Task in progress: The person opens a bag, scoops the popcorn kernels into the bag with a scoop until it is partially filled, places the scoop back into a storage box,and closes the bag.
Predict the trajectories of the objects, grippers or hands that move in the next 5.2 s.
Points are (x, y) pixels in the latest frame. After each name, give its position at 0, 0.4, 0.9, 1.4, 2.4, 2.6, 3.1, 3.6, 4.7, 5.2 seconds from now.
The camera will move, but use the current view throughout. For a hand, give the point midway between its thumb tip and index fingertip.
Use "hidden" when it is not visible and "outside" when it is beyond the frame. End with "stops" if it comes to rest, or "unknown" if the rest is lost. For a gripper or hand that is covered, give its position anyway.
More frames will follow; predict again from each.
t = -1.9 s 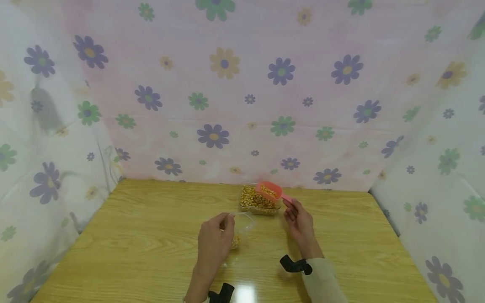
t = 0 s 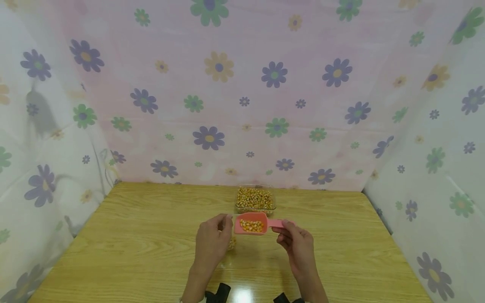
pink plastic scoop: (255, 223) (255, 223) (255, 224) (256, 226) (251, 228) (254, 228) (268, 209) (276, 199) (266, 200) (266, 199)
right hand: (275, 220) (274, 220) (271, 221) (266, 225) (259, 227) (262, 225) (282, 204) (286, 196) (275, 196) (277, 197)

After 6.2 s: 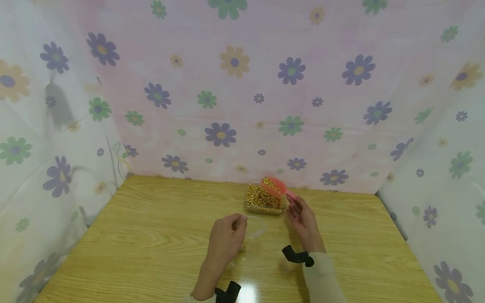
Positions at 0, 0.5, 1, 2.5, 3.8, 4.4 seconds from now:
pink plastic scoop: (277, 188) (274, 188) (271, 197) (265, 222) (264, 224) (265, 228)
right hand: (291, 195) (291, 194) (291, 204) (286, 221) (281, 222) (274, 227)

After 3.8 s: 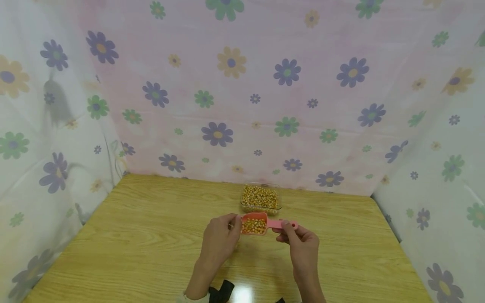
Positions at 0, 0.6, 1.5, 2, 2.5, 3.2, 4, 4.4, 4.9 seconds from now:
pink plastic scoop: (258, 223) (259, 226) (259, 227) (263, 226) (277, 204) (276, 200) (271, 198) (270, 198) (271, 194)
left hand: (237, 224) (237, 224) (236, 223) (233, 221) (233, 218) stops
right hand: (276, 221) (268, 226) (268, 226) (273, 225) (284, 205) (279, 202) (281, 195) (283, 197) (285, 198)

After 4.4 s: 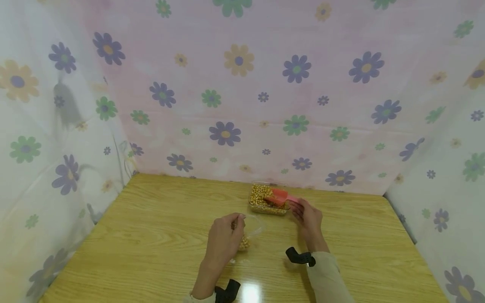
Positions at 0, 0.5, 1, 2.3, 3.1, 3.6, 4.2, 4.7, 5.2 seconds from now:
pink plastic scoop: (279, 198) (280, 194) (280, 189) (269, 217) (266, 223) (268, 224) (267, 225) (269, 227) (267, 230)
right hand: (292, 197) (295, 198) (295, 197) (290, 223) (287, 225) (288, 223) (285, 222) (280, 225) (273, 229)

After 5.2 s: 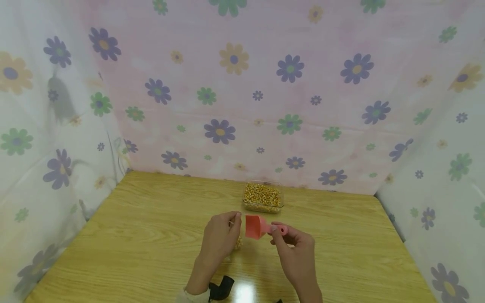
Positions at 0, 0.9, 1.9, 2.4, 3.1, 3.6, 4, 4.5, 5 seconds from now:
pink plastic scoop: (259, 226) (271, 214) (278, 197) (275, 199) (274, 197) (275, 190) (271, 190) (261, 209) (255, 216)
left hand: (237, 216) (233, 214) (232, 218) (231, 219) (230, 222) stops
right hand: (266, 226) (283, 214) (279, 200) (285, 196) (288, 199) (290, 198) (286, 200) (280, 215) (276, 219)

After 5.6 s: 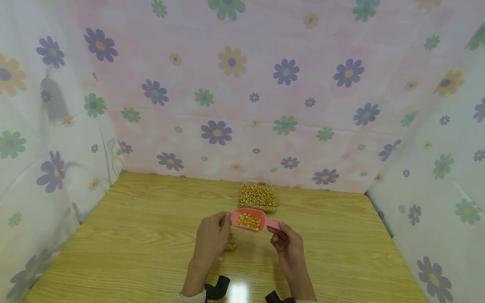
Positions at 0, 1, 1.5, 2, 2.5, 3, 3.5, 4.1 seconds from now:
pink plastic scoop: (252, 220) (250, 221) (250, 221) (249, 222) (251, 222) (251, 223) (261, 220) (274, 203)
right hand: (272, 221) (267, 220) (265, 220) (263, 220) (263, 219) (260, 221) (273, 216) (286, 202)

